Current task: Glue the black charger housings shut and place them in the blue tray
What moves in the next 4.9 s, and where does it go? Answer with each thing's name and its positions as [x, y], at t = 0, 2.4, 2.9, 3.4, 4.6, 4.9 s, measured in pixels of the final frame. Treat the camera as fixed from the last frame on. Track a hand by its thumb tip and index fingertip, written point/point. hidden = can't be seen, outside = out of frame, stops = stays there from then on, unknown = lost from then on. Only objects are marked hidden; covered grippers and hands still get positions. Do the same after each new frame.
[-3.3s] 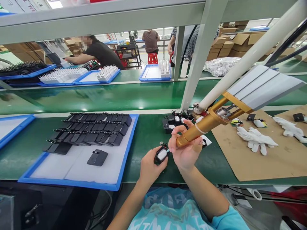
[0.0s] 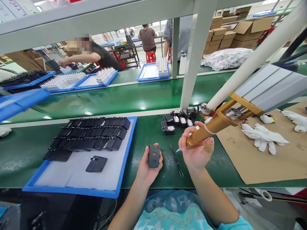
gold and silver glue dispenser: [229, 114] [239, 79] stops
blue tray of black chargers: [84, 153] [71, 168] [49, 163] [28, 159] outside outside
empty blue tray with white liner: [19, 103] hidden outside hidden [91, 161] [92, 154]
right hand: [212, 136]/[197, 124] [118, 168]/[127, 148] unknown

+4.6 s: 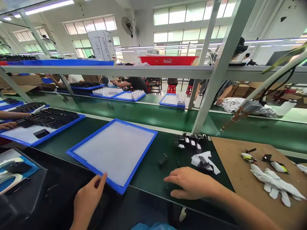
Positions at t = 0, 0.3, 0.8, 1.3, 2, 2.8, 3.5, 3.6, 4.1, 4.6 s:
black charger housing: [163, 160] [164, 162] [165, 165] [168, 169] [170, 170] [170, 170] [173, 165] [167, 168] [170, 169] [171, 171]
empty blue tray with white liner: [115, 149] [116, 146] [112, 143] stops
left hand: [108, 174]/[106, 184] [137, 171]/[142, 162] [163, 174]/[164, 154] [169, 176]/[167, 160] [168, 179]/[167, 159] [167, 175]/[169, 168] [157, 159]/[156, 153] [157, 159]/[156, 153] [161, 167]/[159, 153] [177, 173]/[172, 155]
right hand: [172, 195]/[164, 182] [165, 164]/[165, 155] [166, 171]/[160, 164] [171, 173]/[169, 163] [169, 162]/[167, 162] [173, 173]/[169, 166] [172, 173]/[168, 160] [172, 174]/[167, 161] [173, 173]/[172, 162] [174, 164]/[170, 164]

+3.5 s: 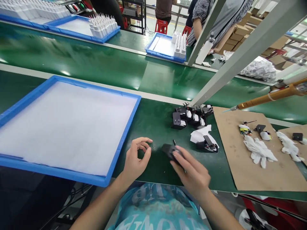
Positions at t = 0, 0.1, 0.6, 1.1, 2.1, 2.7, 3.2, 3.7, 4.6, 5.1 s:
black charger housing: [171, 151] [163, 155] [168, 157] [172, 167] [174, 167] [171, 158] [172, 160] [174, 152] [273, 108] [252, 110]
left hand: [149, 147]/[148, 140] [149, 146]/[148, 140] [159, 167]/[154, 146] [181, 170]/[177, 150] [180, 168]/[176, 152] [172, 162]/[170, 144] [176, 169]/[172, 146] [169, 155]/[173, 140] [230, 127]/[246, 88] [218, 124]/[237, 94]
right hand: [172, 162]/[169, 152] [171, 163]/[167, 153] [173, 163]/[173, 153] [176, 157]/[170, 155] unknown

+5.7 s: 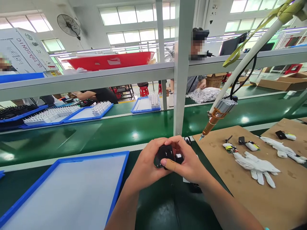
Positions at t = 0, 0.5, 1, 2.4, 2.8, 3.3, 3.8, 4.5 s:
black charger housing: [164, 156] [165, 154] [161, 155] [160, 151] [168, 145] stops
left hand: [172, 164]/[172, 143] [175, 164]/[175, 144] [165, 157]/[169, 144] [155, 141]/[163, 136] [154, 140]/[157, 139] [164, 149]/[162, 141] [164, 149]/[159, 141] [164, 150]/[159, 141]
right hand: [162, 161]/[164, 147] [169, 153]/[165, 146] [173, 151]/[160, 141] [162, 163]/[160, 138] [168, 155]/[173, 130] [168, 153]/[174, 131] stops

